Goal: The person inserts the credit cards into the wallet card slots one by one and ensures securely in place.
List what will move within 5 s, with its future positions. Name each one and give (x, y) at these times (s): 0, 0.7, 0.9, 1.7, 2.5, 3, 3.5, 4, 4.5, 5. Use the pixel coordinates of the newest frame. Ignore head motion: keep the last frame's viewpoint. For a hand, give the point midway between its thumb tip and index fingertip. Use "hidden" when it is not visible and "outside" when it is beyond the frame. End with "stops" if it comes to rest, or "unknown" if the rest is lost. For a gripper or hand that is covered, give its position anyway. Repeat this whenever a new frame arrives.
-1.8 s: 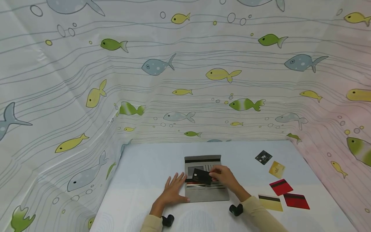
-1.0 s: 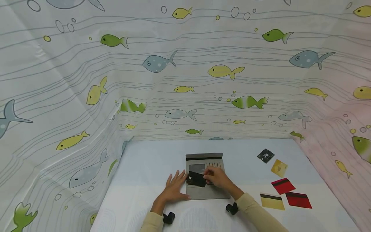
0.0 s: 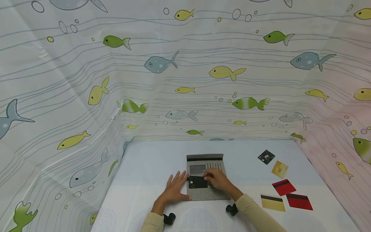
right hand: (201, 180) (200, 181) (200, 182) (200, 187) (199, 186) (198, 185) (199, 186) (199, 187) (205, 183) (234, 176)

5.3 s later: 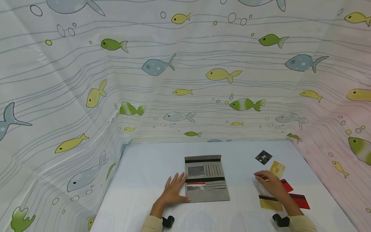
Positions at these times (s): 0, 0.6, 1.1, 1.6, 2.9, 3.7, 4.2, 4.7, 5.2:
red card with black stripe: (285, 186) (280, 187) (280, 187) (281, 187) (276, 182) (250, 175) (236, 174) (224, 174) (215, 175)
right hand: (253, 177) (278, 182) (280, 187) (280, 187) (282, 176) (255, 173) (241, 172) (229, 172) (220, 174)

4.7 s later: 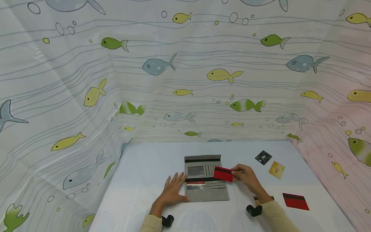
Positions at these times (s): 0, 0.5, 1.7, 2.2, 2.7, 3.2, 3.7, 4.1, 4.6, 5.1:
red card with black stripe: (224, 174) (215, 175) (216, 178) (216, 179) (216, 180) stops
right hand: (229, 172) (220, 174) (219, 175) (219, 176) (218, 178) (216, 179) (217, 181) stops

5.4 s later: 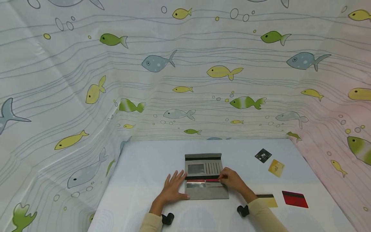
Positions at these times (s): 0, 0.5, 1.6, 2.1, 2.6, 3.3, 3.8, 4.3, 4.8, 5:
gold card with black stripe: (269, 200) (269, 200) (266, 199) (265, 199) (261, 191) (220, 176) (213, 176) (215, 180) stops
right hand: (216, 181) (226, 177) (269, 200) (268, 201) (265, 189) (224, 174) (218, 175) stops

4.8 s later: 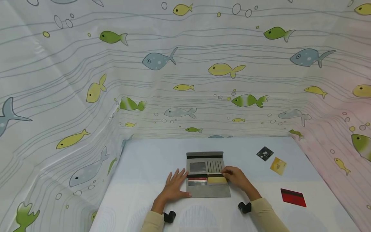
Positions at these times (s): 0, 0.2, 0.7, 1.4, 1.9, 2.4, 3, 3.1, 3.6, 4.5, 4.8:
right hand: (219, 175) (219, 175) (220, 178) (219, 180) (220, 182) (220, 183) (220, 183) (221, 182) (231, 180) (287, 191) (293, 200)

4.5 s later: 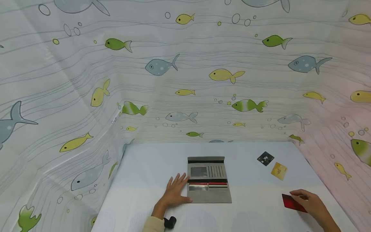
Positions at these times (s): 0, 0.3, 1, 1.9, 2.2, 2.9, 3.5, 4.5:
red card with black stripe: (294, 203) (294, 204) (294, 201) (295, 199) (289, 195) (264, 184) (248, 180) (221, 179)
right hand: (287, 195) (293, 203) (294, 205) (294, 200) (292, 194) (269, 184) (252, 179) (223, 178)

